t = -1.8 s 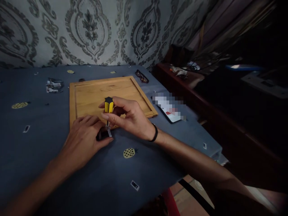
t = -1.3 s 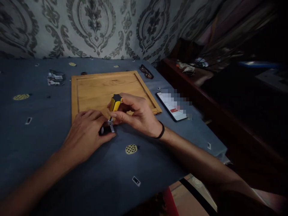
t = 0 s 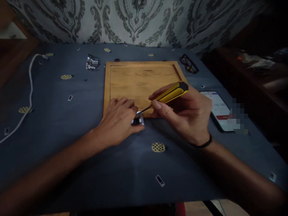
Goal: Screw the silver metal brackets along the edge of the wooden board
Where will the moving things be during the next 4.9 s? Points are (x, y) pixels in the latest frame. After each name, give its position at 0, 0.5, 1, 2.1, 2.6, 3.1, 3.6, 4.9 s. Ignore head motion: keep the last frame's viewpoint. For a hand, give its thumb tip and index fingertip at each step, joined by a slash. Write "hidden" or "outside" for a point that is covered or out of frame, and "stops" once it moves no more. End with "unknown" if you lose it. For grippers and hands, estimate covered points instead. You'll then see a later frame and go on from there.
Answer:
yellow and black screwdriver: (164, 98) (165, 95) (176, 94) (162, 98) (185, 92) (169, 97) (161, 96) (166, 97)
right hand: (149, 104)/(154, 99) (151, 103)/(154, 98) (158, 96)/(165, 101) (152, 106)/(151, 98) (167, 95)/(167, 106) (151, 102)/(163, 104) (152, 105)/(156, 99) (154, 104)/(171, 102)

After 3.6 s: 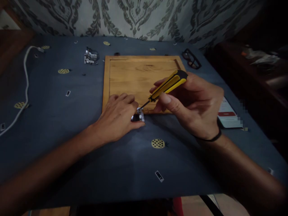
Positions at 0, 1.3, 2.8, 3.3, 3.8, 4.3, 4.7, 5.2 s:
yellow and black screwdriver: (164, 89) (169, 91) (176, 92) (172, 93) (171, 94) (170, 93) (167, 91) (168, 95)
right hand: (154, 98)/(158, 93) (155, 98)/(174, 96) (155, 98)/(165, 97) (150, 100)/(162, 99) (148, 101)/(161, 100) (149, 98)/(160, 96) (153, 99)/(154, 92) (145, 104)/(155, 99)

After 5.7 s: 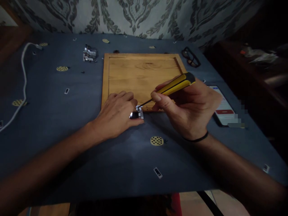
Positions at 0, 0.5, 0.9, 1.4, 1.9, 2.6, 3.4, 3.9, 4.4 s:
yellow and black screwdriver: (168, 89) (176, 85) (172, 86) (172, 68) (156, 93) hidden hidden (148, 92) (148, 92)
small dark screw: (83, 72) (83, 72) (83, 72) (83, 72) (83, 72) (83, 72) (52, 51) (141, 103) (139, 107)
right hand: (146, 98)/(156, 95) (158, 86)/(160, 87) (152, 92)/(159, 88) (170, 67)/(165, 65) (157, 85)/(154, 85) (91, 75)/(91, 69) (88, 66)/(92, 64) (144, 105)/(147, 106) (143, 110)/(143, 113)

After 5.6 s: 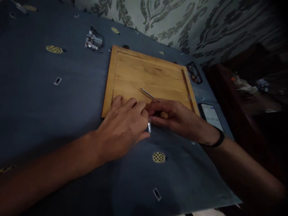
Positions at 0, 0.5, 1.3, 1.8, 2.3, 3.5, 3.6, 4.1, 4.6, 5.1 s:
yellow and black screwdriver: (154, 99) (154, 99) (154, 99) (154, 99) (154, 99) (154, 99) (154, 99) (154, 99) (154, 99) (164, 105)
right hand: (142, 117)/(147, 121) (143, 118)/(150, 121) (149, 115)/(151, 122) (148, 119)/(147, 120) (148, 121)/(148, 121) (148, 121)/(145, 122) (149, 121)/(146, 122) (148, 122)/(145, 121) (148, 123)/(145, 119) (171, 114)/(172, 107)

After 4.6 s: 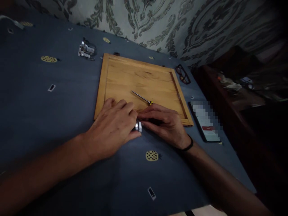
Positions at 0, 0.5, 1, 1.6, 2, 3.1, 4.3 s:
yellow and black screwdriver: (151, 103) (154, 105) (159, 103) (176, 92) (177, 91) (187, 102) (185, 105)
right hand: (139, 122)/(136, 119) (160, 113)/(161, 106) (171, 110)/(175, 110) (182, 86)/(183, 79) (171, 92)/(174, 90) (184, 102)/(186, 103) (169, 106)/(173, 105)

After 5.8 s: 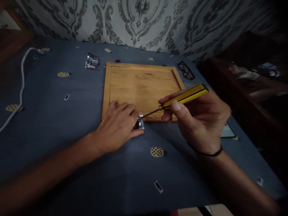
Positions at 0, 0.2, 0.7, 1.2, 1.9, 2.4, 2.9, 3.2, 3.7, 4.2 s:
yellow and black screwdriver: (176, 101) (176, 103) (161, 105) (168, 107) (169, 107) (181, 100) (173, 103) (167, 101) (167, 102) (184, 101)
right hand: (168, 101)/(170, 100) (167, 104)/(170, 94) (145, 109)/(155, 107) (153, 111)/(161, 106) (158, 108)/(166, 107) (172, 96)/(180, 100) (162, 101)/(170, 103) (165, 103)/(160, 95) (165, 104)/(159, 89) (174, 97)/(180, 99)

